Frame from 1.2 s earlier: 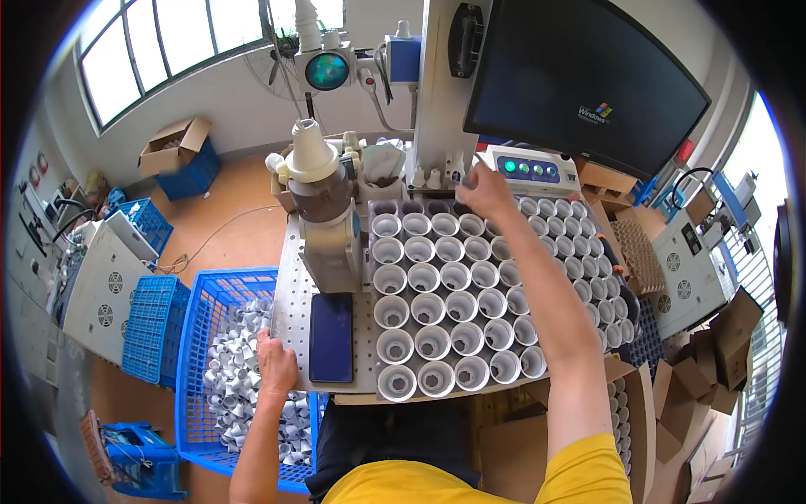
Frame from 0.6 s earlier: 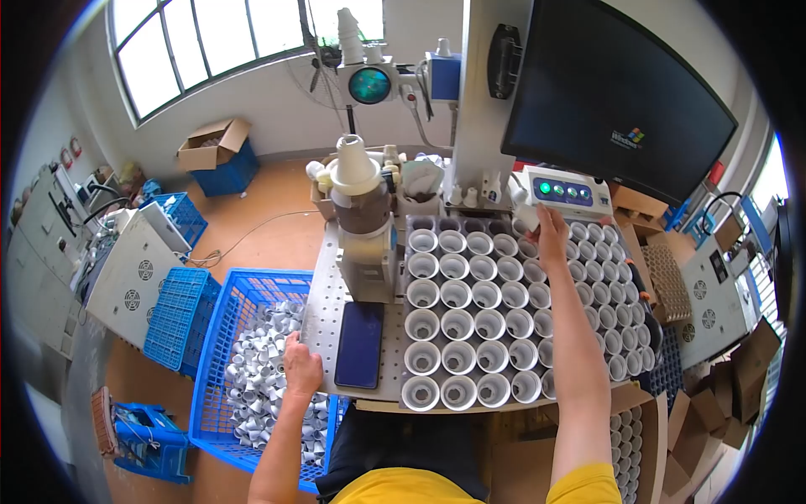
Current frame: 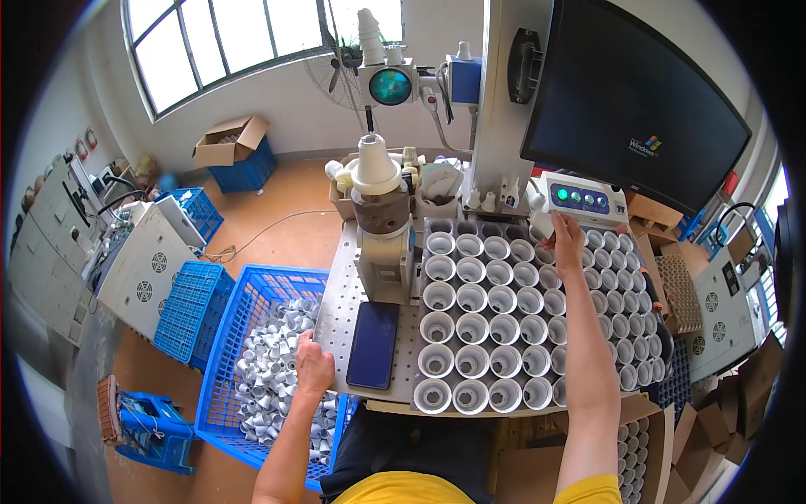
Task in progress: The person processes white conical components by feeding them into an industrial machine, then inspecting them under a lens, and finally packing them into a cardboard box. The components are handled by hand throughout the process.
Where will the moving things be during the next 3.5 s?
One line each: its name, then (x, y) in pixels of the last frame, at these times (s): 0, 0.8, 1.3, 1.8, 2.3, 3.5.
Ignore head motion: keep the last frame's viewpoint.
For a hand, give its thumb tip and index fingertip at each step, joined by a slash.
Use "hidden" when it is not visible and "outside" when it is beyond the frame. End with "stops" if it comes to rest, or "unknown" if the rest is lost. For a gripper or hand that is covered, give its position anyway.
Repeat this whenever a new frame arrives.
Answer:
white conical component: (374, 157) (374, 157) (374, 157) (374, 157) (247, 280) hidden
white conical component: (542, 224) (541, 224) (540, 225) (516, 169) (382, 154) (366, 155)
white conical component: (521, 251) (521, 251) (521, 251) (521, 251) (521, 251) (508, 229)
left hand: (322, 354)/(315, 342) (322, 355)/(314, 341) (320, 352)/(315, 341) (329, 147)/(340, 139) (240, 265)/(248, 267) (320, 346)/(314, 328)
right hand: (556, 213)/(551, 219) (554, 214)/(550, 218) (554, 214)/(550, 218) (512, 168)/(522, 171) (368, 171)/(389, 175) (519, 219)/(521, 223)

